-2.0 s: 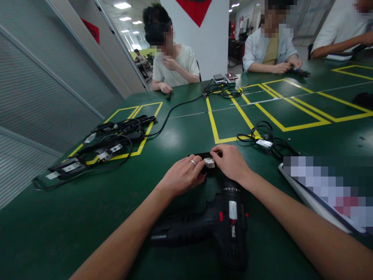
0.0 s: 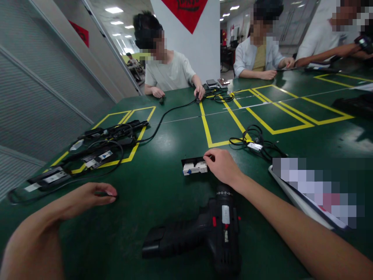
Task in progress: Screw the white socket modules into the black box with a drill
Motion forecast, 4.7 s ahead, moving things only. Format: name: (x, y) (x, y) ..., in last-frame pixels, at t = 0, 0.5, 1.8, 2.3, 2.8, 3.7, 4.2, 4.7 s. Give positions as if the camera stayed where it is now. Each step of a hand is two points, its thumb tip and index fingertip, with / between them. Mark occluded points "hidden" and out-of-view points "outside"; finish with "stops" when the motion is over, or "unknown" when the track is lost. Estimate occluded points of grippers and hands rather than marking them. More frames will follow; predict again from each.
black box: (194, 163) (192, 164) (175, 172) (97, 220) (59, 239) stops
white socket module: (195, 168) (195, 168) (188, 151) (195, 160) (192, 167) (165, 176) (111, 200) (62, 222)
left hand: (117, 193)/(118, 194) (150, 173)/(148, 160) (183, 181)/(182, 168) (106, 225)/(103, 215) (108, 210)/(96, 193) (173, 183)/(171, 172) unknown
right hand: (206, 157)/(203, 158) (204, 158)/(202, 157) (200, 155)/(196, 148) (203, 164)/(199, 158) (199, 170)/(196, 165) (192, 180)/(190, 164) (191, 178)/(190, 167) (191, 177)/(190, 168)

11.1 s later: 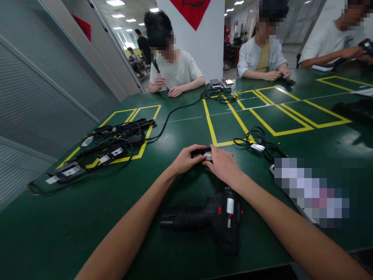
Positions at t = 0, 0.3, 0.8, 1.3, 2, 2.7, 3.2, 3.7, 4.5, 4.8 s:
black cordless drill: (217, 217) (217, 217) (217, 217) (217, 217) (217, 217) (215, 239) (134, 244) (146, 229) (154, 224) (152, 224)
left hand: (205, 155)/(208, 147) (204, 157)/(206, 148) (198, 152)/(198, 142) (216, 183)/(218, 179) (210, 182)/(216, 181) (198, 255)/(209, 210) (184, 259)/(192, 226) (161, 246)/(176, 226) (162, 236)/(180, 228) (162, 238)/(180, 228)
right hand: (204, 161)/(211, 146) (205, 162)/(211, 150) (224, 144)/(220, 143) (231, 142)/(226, 143) (228, 142)/(223, 143) (235, 138)/(229, 138) (213, 149)/(211, 148) (216, 148)/(214, 149) stops

